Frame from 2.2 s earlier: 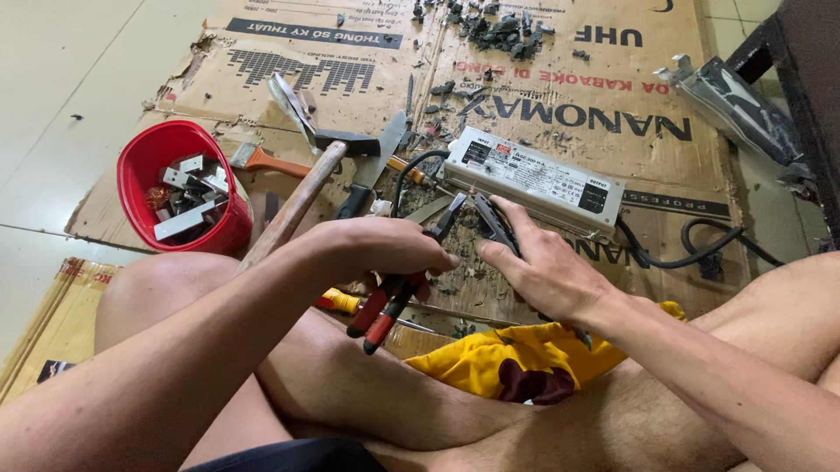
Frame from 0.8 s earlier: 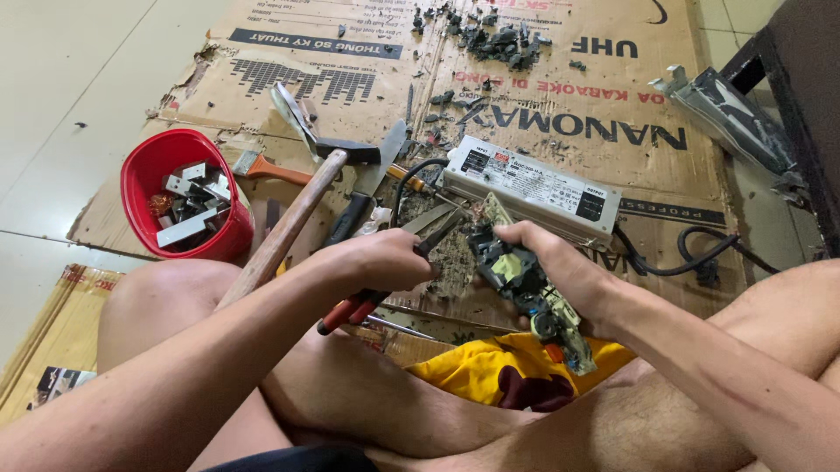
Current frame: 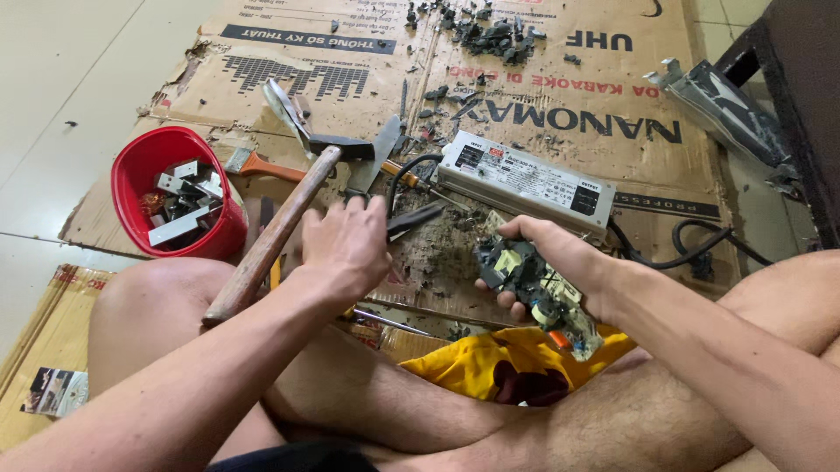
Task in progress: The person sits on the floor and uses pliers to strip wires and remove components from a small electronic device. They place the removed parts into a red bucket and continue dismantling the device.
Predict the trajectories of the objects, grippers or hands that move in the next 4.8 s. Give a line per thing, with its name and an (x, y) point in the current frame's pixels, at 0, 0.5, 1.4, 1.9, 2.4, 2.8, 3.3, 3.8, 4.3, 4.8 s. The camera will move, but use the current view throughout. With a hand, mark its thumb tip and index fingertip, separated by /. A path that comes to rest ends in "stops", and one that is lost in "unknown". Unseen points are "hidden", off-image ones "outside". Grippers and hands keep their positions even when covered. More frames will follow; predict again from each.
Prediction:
red and black handled pliers: (374, 243) (391, 300) (391, 300) (391, 300) (391, 300) (396, 256) (418, 250) (451, 260) (447, 260) (443, 264)
left hand: (374, 252)/(374, 225) (468, 234)/(467, 220) (448, 239)/(454, 211) (458, 239)/(464, 232) (421, 298)/(399, 260) (387, 306)/(381, 256) (411, 282)/(404, 265) (448, 293)/(439, 276) (438, 297)/(437, 268) (454, 285)/(449, 304)
right hand: (502, 230)/(482, 271) (491, 235)/(475, 299) (486, 234)/(471, 285) (496, 229)/(450, 285) (510, 220)/(490, 251) (505, 228)/(491, 254) (511, 229)/(499, 255) (490, 239)/(506, 236) (491, 237)/(500, 233) (487, 277)/(512, 225)

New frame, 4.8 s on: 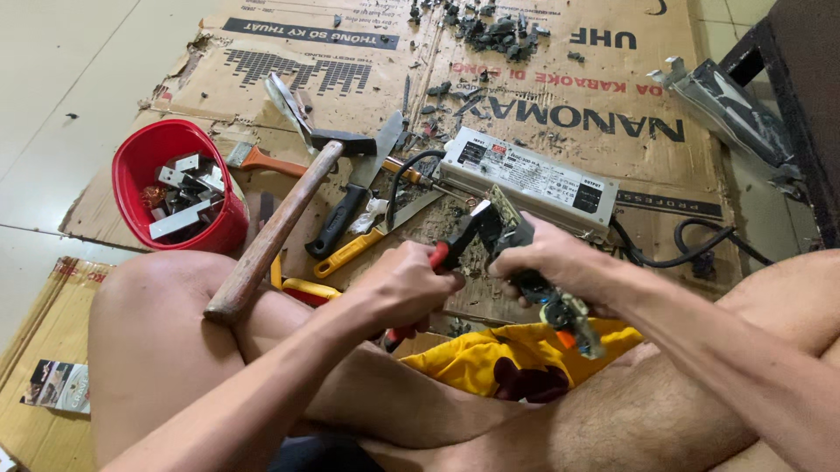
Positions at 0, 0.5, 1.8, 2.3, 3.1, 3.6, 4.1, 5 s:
red and black handled pliers: (442, 262) (423, 282) (431, 284) (439, 273) (392, 239) (388, 255) (400, 250) (435, 268)
circuit board with components: (538, 273) (542, 278) (481, 247) (489, 238) (475, 239) (496, 272) (499, 253) (509, 254)
left hand: (453, 283)/(448, 302) (447, 302)/(434, 316) (460, 281)/(448, 300) (471, 251)/(471, 273) (404, 256)/(393, 263) (399, 272)/(382, 258) (401, 259)/(391, 244) (460, 251)/(463, 271)
right hand: (487, 275)/(512, 224) (497, 281)/(496, 266) (447, 262)/(500, 247) (466, 258)/(504, 255) (445, 233)/(456, 218) (462, 220)/(464, 218) (473, 257)/(503, 234) (478, 255)/(508, 235)

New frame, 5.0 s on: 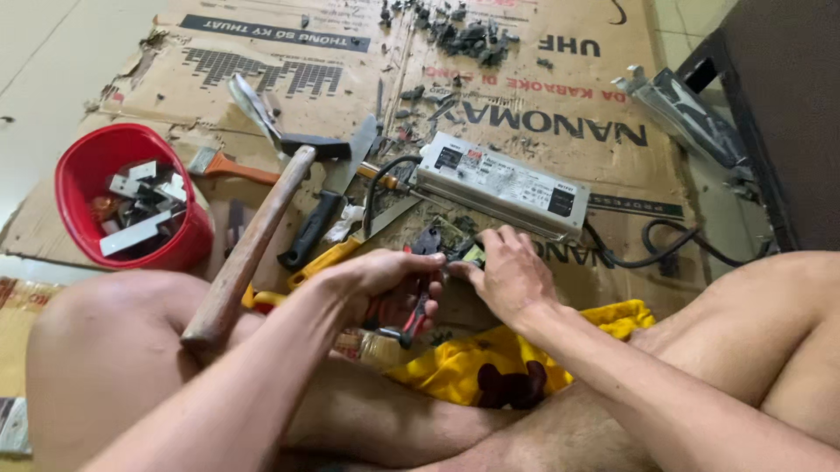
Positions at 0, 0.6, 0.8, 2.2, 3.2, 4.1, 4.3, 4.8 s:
red and black handled pliers: (412, 279) (428, 278) (397, 272) (384, 273) (379, 264) (382, 281) (380, 279) (389, 283)
circuit board with components: (486, 262) (484, 273) (484, 273) (467, 259) (507, 259) (503, 273) (502, 269) (497, 271)
left hand: (437, 262)/(441, 283) (436, 306)/(421, 295) (402, 308)/(393, 294) (197, 211)/(209, 201) (412, 297)/(371, 258) (369, 304)/(370, 280) (368, 290)/(368, 279) (385, 286)/(383, 273)
right hand: (455, 264)/(483, 242) (471, 235)/(466, 242) (514, 208)/(503, 222) (464, 283)/(463, 236) (453, 263)/(464, 271) (496, 297)/(492, 255) (494, 292)/(490, 253) (492, 289)/(489, 253)

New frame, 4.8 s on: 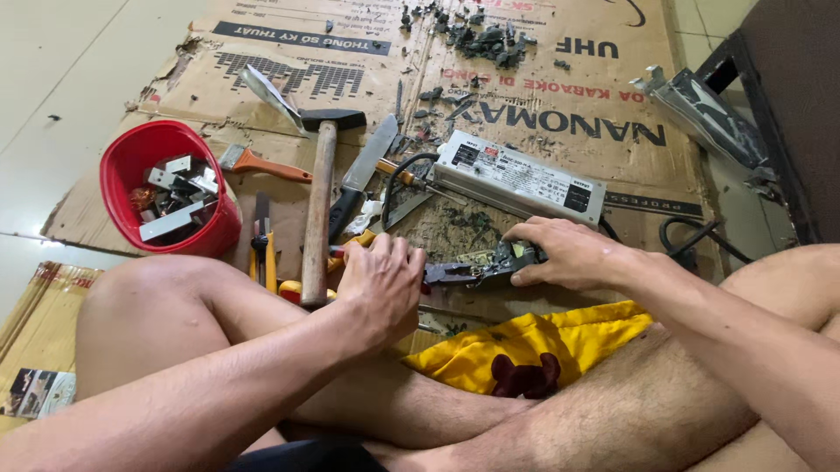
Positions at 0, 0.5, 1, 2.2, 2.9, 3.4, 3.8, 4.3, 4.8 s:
red and black handled pliers: (407, 271) (408, 269) (406, 279) (397, 276) (402, 270) (407, 267) (409, 258) (420, 306) (411, 275)
left hand: (405, 272)/(402, 261) (422, 280)/(420, 255) (424, 290)/(405, 278) (402, 277)/(390, 286) (422, 274)/(400, 268) (418, 277)/(402, 259) (413, 271)/(417, 242) (465, 311)/(447, 317) (423, 271)/(409, 270)
right hand: (509, 278)/(507, 243) (507, 293)/(511, 248) stops

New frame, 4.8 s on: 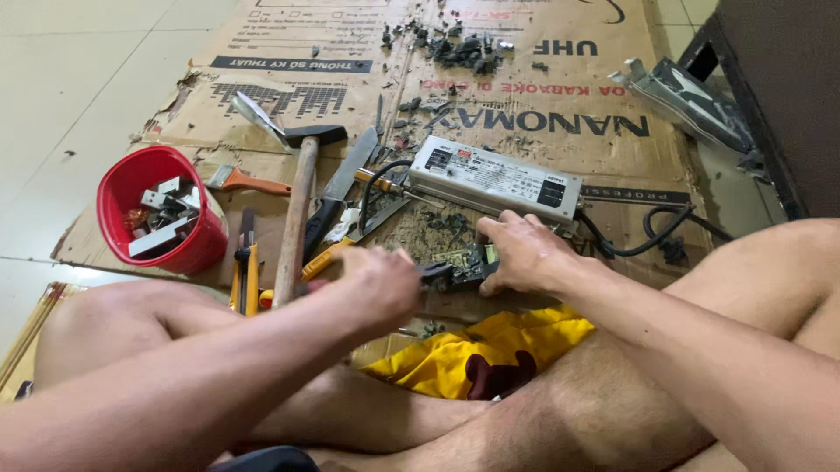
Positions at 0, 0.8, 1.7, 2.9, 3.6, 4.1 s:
red and black handled pliers: (387, 281) (373, 279) (370, 289) (364, 277) (371, 262) (380, 256)
left hand: (392, 274)/(380, 275) (387, 306)/(388, 274) (403, 289)/(393, 289) (373, 294)/(362, 263) (371, 259)/(372, 253) (375, 264)/(380, 252)
right hand: (484, 294)/(481, 245) (482, 299)/(481, 239) (481, 297)/(481, 240) (438, 280)/(447, 255) (446, 280)/(486, 249) (470, 294)/(487, 252)

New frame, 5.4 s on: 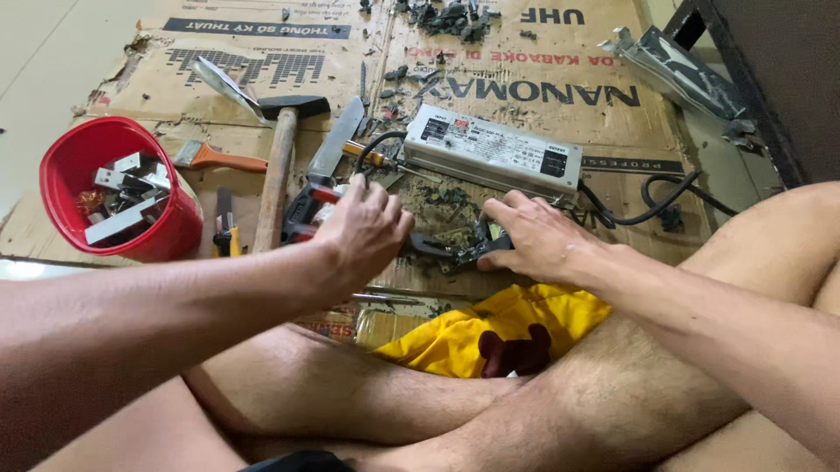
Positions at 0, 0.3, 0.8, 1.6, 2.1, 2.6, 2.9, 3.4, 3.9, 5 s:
red and black handled pliers: (374, 228) (381, 239) (378, 282) (372, 265) (377, 254) (369, 241) (385, 284) (367, 261) (377, 248) (380, 248)
left hand: (378, 240)/(386, 225) (376, 250)/(382, 229) (395, 293)/(396, 298) (385, 263)/(376, 263) (374, 257)/(381, 245) (374, 248)/(377, 237) (421, 289)/(412, 293) (405, 289)/(376, 256) (399, 264)/(382, 242) (404, 276)/(384, 239)
right hand: (477, 268)/(489, 224) (479, 264)/(485, 217) (474, 264)/(485, 216) (475, 259)/(493, 214) (474, 254)/(488, 214) stops

